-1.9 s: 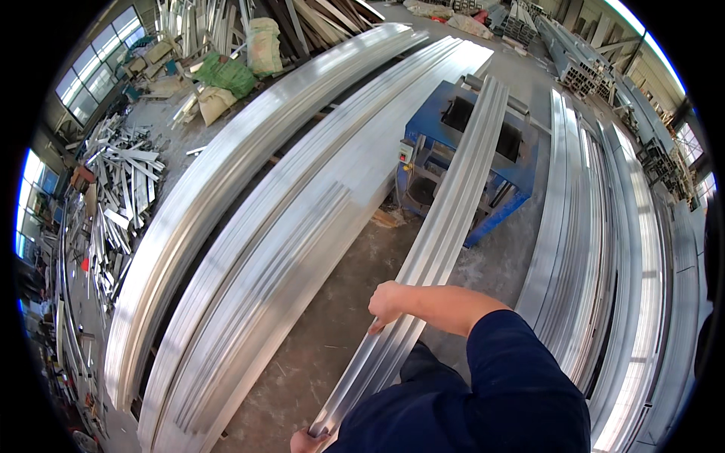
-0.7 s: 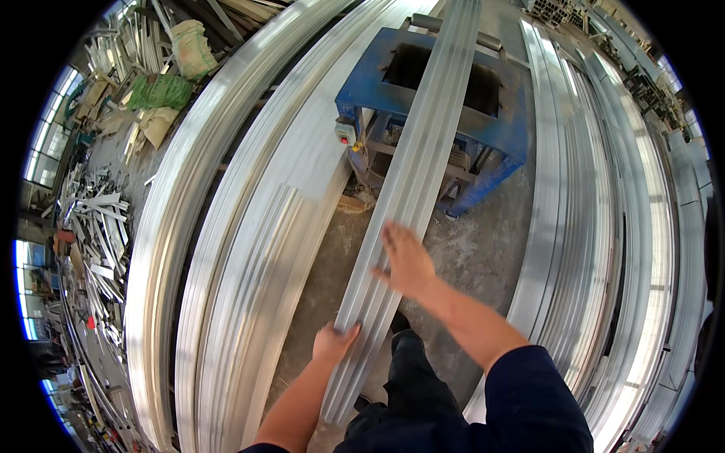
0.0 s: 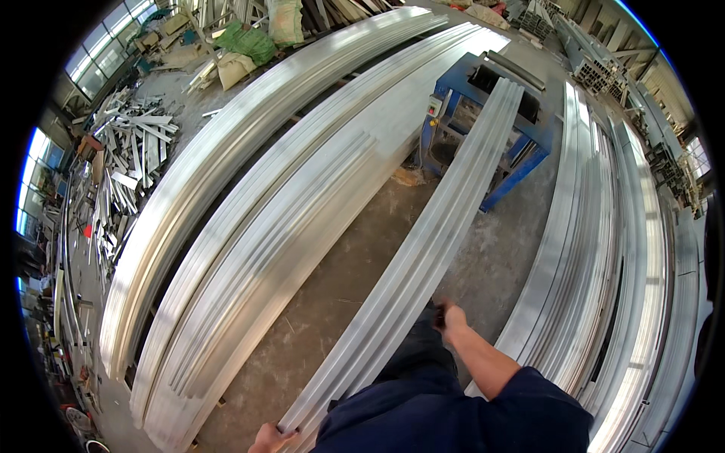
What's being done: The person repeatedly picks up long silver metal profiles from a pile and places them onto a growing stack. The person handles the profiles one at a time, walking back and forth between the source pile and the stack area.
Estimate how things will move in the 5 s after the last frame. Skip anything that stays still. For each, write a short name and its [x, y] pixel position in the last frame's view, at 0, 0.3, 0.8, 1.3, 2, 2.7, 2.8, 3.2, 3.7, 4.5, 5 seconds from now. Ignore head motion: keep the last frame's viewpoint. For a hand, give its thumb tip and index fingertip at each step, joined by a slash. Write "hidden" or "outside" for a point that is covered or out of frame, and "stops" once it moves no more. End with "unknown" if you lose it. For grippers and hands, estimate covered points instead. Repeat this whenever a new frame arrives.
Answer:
long ribbed silver metal profile: [415, 274] [417, 255] [452, 180] [488, 144] [439, 240] [328, 288] [320, 286] [294, 289] [263, 301] [247, 301] [255, 282]
left hand: [295, 435]/[284, 435] [313, 395]/[309, 401] [383, 282]/[365, 298] [484, 133]/[466, 151] [341, 380]/[327, 388] [273, 431]/[262, 436] [269, 430]/[259, 437] [231, 411]/[222, 422] [201, 360]/[196, 362] [205, 327]/[207, 324] [208, 322]/[205, 313]
right hand: [438, 299]/[429, 305] [403, 266]/[387, 265] [450, 206]/[455, 209] [481, 178]/[481, 188] [469, 200]/[466, 208] [330, 282]/[325, 289] [324, 281]/[320, 289] [297, 278]/[298, 289] [263, 278]/[274, 283] [271, 309]/[282, 314] [278, 341]/[290, 345]

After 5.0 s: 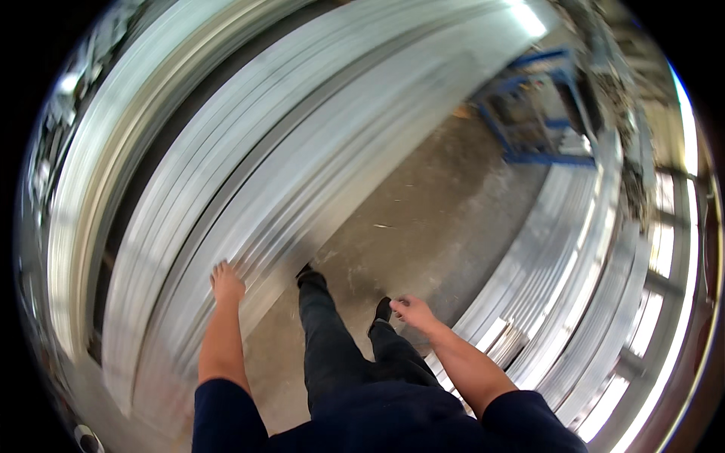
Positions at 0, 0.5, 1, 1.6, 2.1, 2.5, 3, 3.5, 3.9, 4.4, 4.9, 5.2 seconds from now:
long ribbed silver metal profile: hidden hidden [534, 265] [534, 265] [552, 257] [558, 229] [562, 212] [561, 215] [544, 176] [533, 156] [536, 127] [519, 142]
left hand: [236, 278]/[227, 262] [325, 309]/[315, 300] [444, 282]/[433, 279] [546, 293]/[543, 283] [550, 316]/[543, 308] [570, 297]/[559, 295] [583, 269]/[572, 262] [551, 338]/[539, 330] [539, 318]/[525, 319] [542, 264]/[524, 271] [583, 170]/[566, 167] [529, 218]/[511, 217]
right hand: [392, 304]/[395, 304] [463, 339]/[459, 339] [499, 356]/[491, 359] [524, 343]/[518, 340] [534, 340]/[535, 343] [540, 350]/[539, 348] [583, 268]/[571, 265] [604, 222]/[589, 212] [593, 202]/[576, 202] [585, 182]/[572, 185] [590, 142]/[581, 144] [562, 181]/[554, 183]

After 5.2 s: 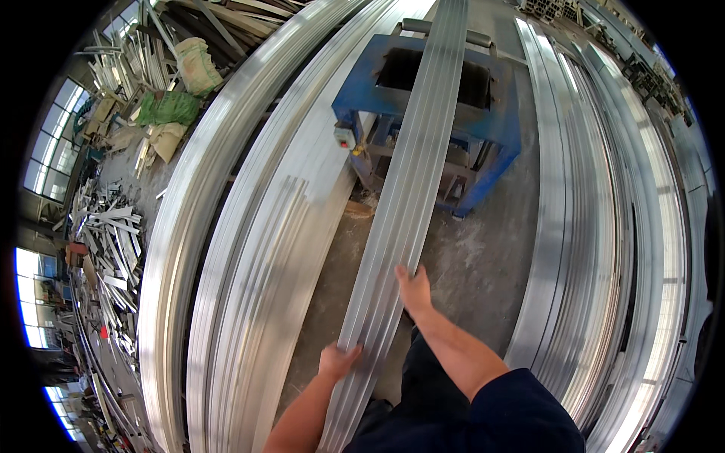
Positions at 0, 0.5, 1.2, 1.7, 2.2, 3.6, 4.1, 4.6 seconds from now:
long ribbed silver metal profile: [406, 215] [362, 323] [386, 255] [430, 151] [408, 262] [340, 386] hidden hidden
left hand: [363, 349]/[344, 353] outside [327, 401]/[317, 408] [409, 158]/[396, 182] [344, 370]/[338, 376] outside outside outside
right hand: [401, 267]/[413, 267] [341, 365]/[326, 369] [376, 311]/[391, 303] [413, 225]/[421, 226] [442, 181]/[447, 171] [386, 349]/[387, 307] unknown

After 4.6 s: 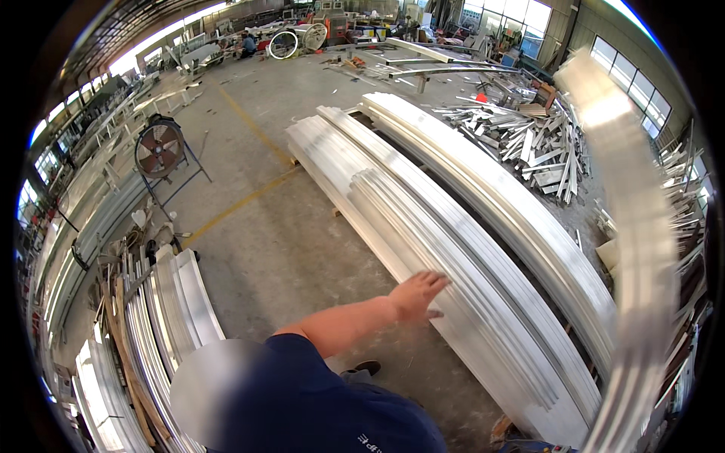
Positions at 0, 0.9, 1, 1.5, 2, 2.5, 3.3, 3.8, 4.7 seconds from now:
long ribbed silver metal profile: hidden [420, 376] [419, 380] [484, 437] outside outside [474, 435] [495, 452] outside
left hand: [440, 314]/[447, 280] [364, 329]/[368, 312] [367, 330]/[372, 313] [420, 370]/[411, 349] outside outside/[511, 437] [348, 290]/[346, 278] [402, 347]/[402, 338] outside

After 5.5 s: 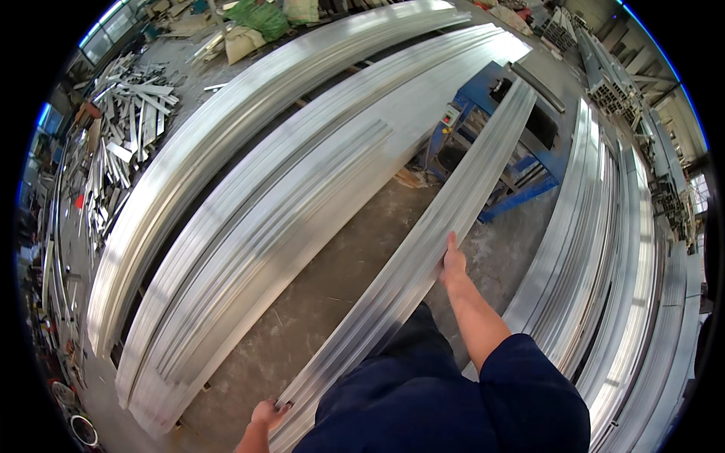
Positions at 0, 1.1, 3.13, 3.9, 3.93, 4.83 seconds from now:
long ribbed silver metal profile: [421, 260] [268, 282] hidden hidden hidden hidden
left hand: [289, 407]/[278, 408] [198, 379]/[189, 384] [268, 363]/[265, 353] [448, 365]/[442, 360] [462, 365]/[456, 360] [501, 395]/[493, 385]
right hand: [452, 232]/[441, 238] [278, 273]/[280, 280] outside outside outside [511, 419]/[509, 422]

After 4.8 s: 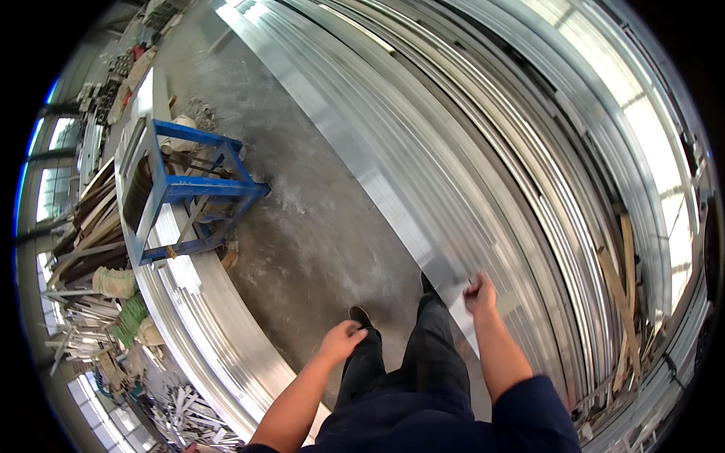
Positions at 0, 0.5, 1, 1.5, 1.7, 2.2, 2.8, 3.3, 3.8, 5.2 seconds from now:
long ribbed silver metal profile: [379, 170] [235, 189] [184, 213] [154, 215] [142, 259] [167, 307] [163, 272] [179, 294] [210, 379] [160, 262]
left hand: [365, 333]/[356, 328] [286, 313]/[299, 307] [215, 325]/[222, 325] [202, 363]/[197, 371] [254, 423]/[252, 427] [259, 409]/[265, 411] [197, 340]/[209, 348] [219, 358]/[227, 363] outside [189, 304]/[206, 315]
right hand: [481, 271]/[480, 280] [418, 334]/[411, 336] [247, 208]/[263, 220] [200, 151]/[197, 170] [193, 197]/[195, 219] [179, 290]/[199, 285] [164, 261]/[176, 255] [179, 290]/[190, 280] [251, 376]/[252, 383] [204, 313]/[214, 304]

